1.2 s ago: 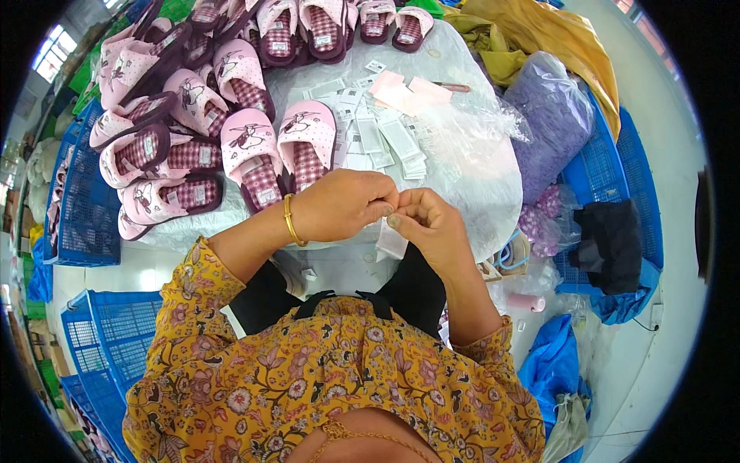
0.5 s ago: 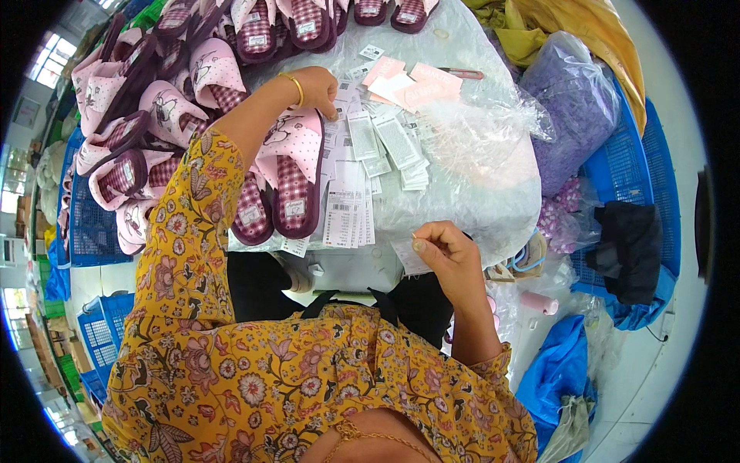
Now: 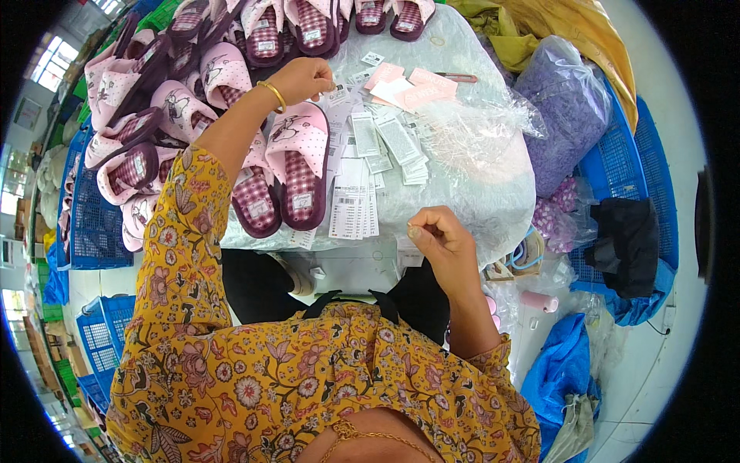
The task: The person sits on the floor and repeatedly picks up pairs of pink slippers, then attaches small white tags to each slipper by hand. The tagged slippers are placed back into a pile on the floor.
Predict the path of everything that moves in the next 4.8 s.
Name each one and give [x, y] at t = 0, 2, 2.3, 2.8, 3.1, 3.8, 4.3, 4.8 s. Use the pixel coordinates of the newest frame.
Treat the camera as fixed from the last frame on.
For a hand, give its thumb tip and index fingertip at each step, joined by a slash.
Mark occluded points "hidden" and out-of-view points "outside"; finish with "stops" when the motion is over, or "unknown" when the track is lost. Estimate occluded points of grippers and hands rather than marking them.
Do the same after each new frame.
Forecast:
pink slipper with plaid insole: [299, 164] [299, 164] [299, 164] [299, 164] [296, 168] [317, 151] stops
bunch of white and pink tags on a string: [408, 251] [352, 196] [304, 213] [293, 267] [265, 294] [319, 280] stops
left hand: [333, 86]/[324, 86] [322, 149]/[323, 156] [306, 164]/[308, 165] [255, 153]/[259, 139] [264, 165]/[272, 156] [291, 158]/[298, 155] [293, 163]/[303, 157] [297, 163]/[302, 160]
right hand: [414, 230]/[414, 224] [365, 187]/[373, 173] [321, 186]/[327, 175] [317, 269]/[317, 259] [310, 258]/[310, 254] [307, 186]/[318, 166] [312, 185]/[318, 166] [309, 176]/[321, 163]

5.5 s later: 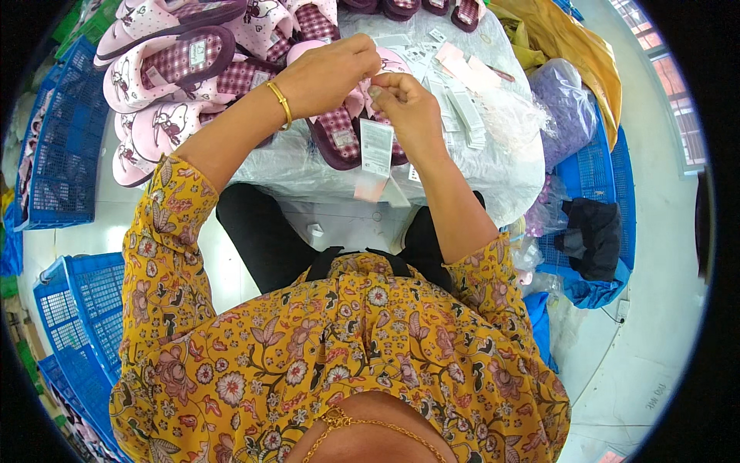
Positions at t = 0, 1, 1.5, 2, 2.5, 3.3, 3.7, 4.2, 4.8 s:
pink slipper with plaid insole: [331, 118] [329, 116] [329, 116] [327, 108] [329, 107] [330, 91] stops
bunch of white and pink tags on a string: [376, 162] [366, 166] [368, 166] [359, 176] [354, 194] [380, 173] [407, 152] [414, 138] [392, 141]
left hand: [357, 76]/[368, 71] [336, 104]/[344, 102] [337, 104]/[344, 104] [334, 104]/[344, 97] [343, 101]/[345, 94] [332, 85]/[332, 82] [336, 83]/[334, 78] [346, 58]/[355, 63] [357, 69]/[362, 73]
right hand: [373, 91]/[373, 85] [357, 121]/[367, 109] [358, 123]/[367, 110] [353, 117]/[360, 104] [355, 118]/[365, 106] [375, 184]/[390, 154] [415, 151]/[412, 154] [429, 154]/[436, 142] [408, 133]/[410, 129]

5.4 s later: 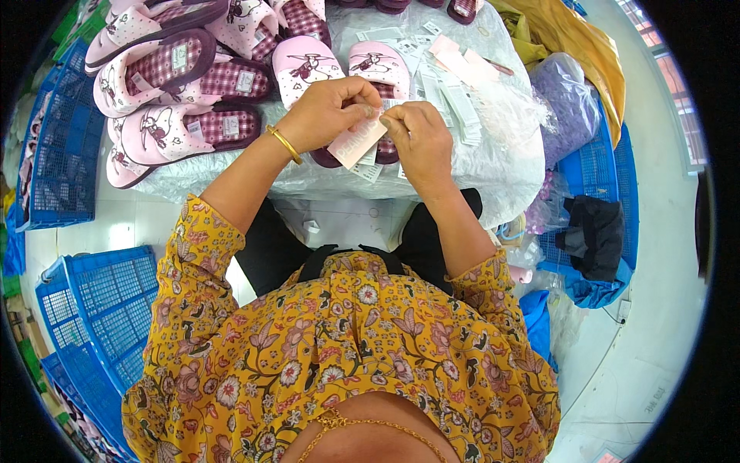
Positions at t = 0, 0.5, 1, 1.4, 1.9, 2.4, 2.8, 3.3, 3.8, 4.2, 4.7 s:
pink slipper with plaid insole: [310, 88] [310, 88] [310, 88] [310, 88] [310, 88] [315, 94] [317, 96] [327, 87] [336, 84] [363, 77] [393, 73]
pink slipper with plaid insole: [380, 86] [380, 86] [380, 86] [380, 86] [380, 86] [380, 86] [378, 80] [386, 76] [403, 79] [422, 75] [447, 82]
bunch of white and pink tags on a string: [358, 139] [358, 139] [355, 144] [356, 142] [354, 134] [354, 134] [354, 134] [366, 168] [387, 184] [403, 179] [426, 168]
left hand: [367, 112]/[374, 108] [365, 119]/[373, 111] [366, 125]/[372, 118] [367, 128]/[370, 121] [290, 108]/[275, 92] [311, 106]/[273, 77] [302, 104]/[274, 81] [310, 108]/[284, 74] [316, 113]/[281, 74] [340, 123]/[304, 77] [342, 135]/[312, 87]
right hand: [384, 123]/[391, 117] [384, 125]/[390, 119] [379, 133]/[385, 127] [377, 136]/[380, 130] [383, 121]/[391, 97] [389, 125]/[389, 103] [366, 107]/[360, 77] [388, 119]/[391, 78] [386, 138]/[402, 85] [402, 120]/[421, 93] [434, 126]/[444, 102]

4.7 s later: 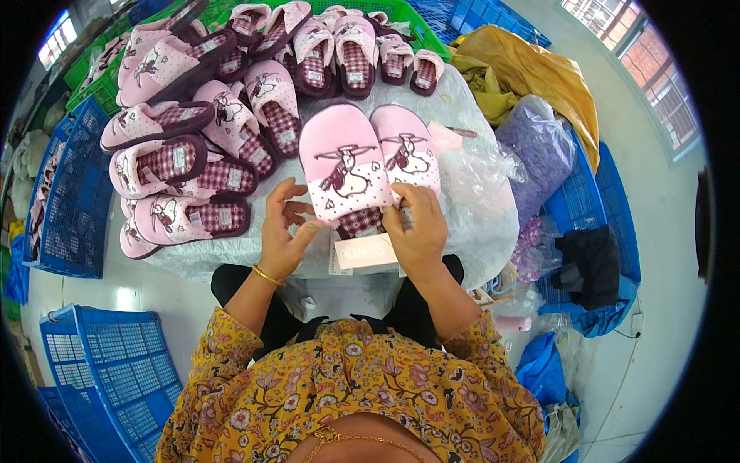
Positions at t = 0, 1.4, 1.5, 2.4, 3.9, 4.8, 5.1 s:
pink card tag: hidden hidden hidden [425, 140] [404, 193] [475, 176] [472, 176]
left hand: [318, 223]/[290, 182] [352, 275]/[366, 234] [357, 266]/[367, 222] [365, 264]/[363, 207] [400, 197]/[396, 200] [474, 174]/[472, 177] [469, 176]/[464, 177]
right hand: [393, 208]/[397, 186] [443, 203]/[443, 197] [439, 208]/[440, 203] [412, 129]/[423, 115] [440, 211]/[448, 206] [459, 216]/[467, 217] [446, 263]/[452, 260]

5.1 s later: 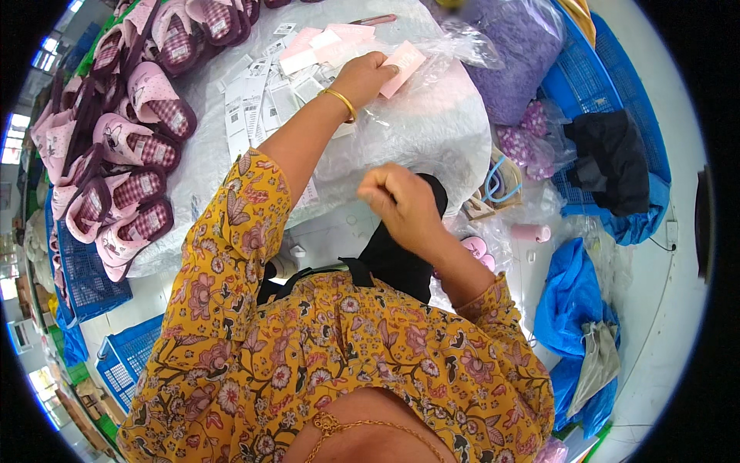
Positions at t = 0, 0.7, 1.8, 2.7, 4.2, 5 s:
pink card tag: [401, 67] [363, 45] [366, 229] [350, 190] [337, 234] [345, 246]
thin clear tag string: [372, 189] [401, 198] [376, 199] [389, 218] [373, 257] [350, 263]
left hand: [394, 70]/[394, 72] [354, 47]/[362, 46] [347, 235]/[347, 236] [338, 196]/[346, 197] [337, 226]/[348, 223] [334, 236]/[328, 229]
right hand: [359, 196]/[368, 190] [414, 204]/[411, 202] [374, 196]/[362, 188] [412, 184]/[412, 171] [367, 230]/[369, 223] [354, 235]/[354, 220]

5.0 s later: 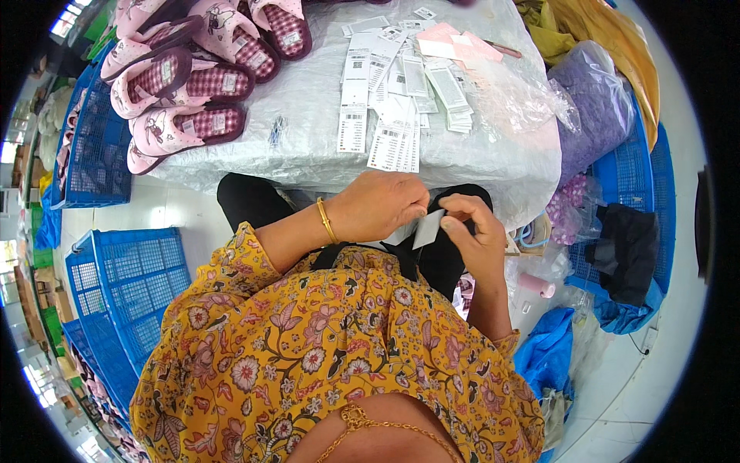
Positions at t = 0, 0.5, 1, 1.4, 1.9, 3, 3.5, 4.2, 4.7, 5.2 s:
pink card tag: [427, 228] [390, 204] [377, 200] [366, 198] [349, 194] hidden hidden hidden hidden hidden
long white barcode label: [353, 118] [354, 120] [347, 133] [351, 156] [341, 155] [326, 202] [327, 192] [328, 190] [350, 175] [365, 190]
thin clear tag string: [423, 245] [411, 199] hidden hidden hidden hidden hidden hidden hidden hidden
left hand: [422, 215]/[417, 206] [355, 162]/[361, 128] [320, 165]/[334, 151] [328, 222]/[321, 179] [332, 183]/[336, 175] [331, 167]/[339, 172] [331, 164]/[333, 165] [329, 173]/[333, 176] [335, 184]/[332, 183] [393, 86]/[391, 71]
right hand: [439, 221]/[444, 208] [425, 198]/[427, 189] [397, 176]/[398, 172] [371, 157]/[374, 153] [355, 170]/[359, 163] [349, 175]/[355, 169] [355, 170]/[359, 161] [344, 182]/[349, 172] [346, 193]/[357, 183] [371, 207]/[372, 199]

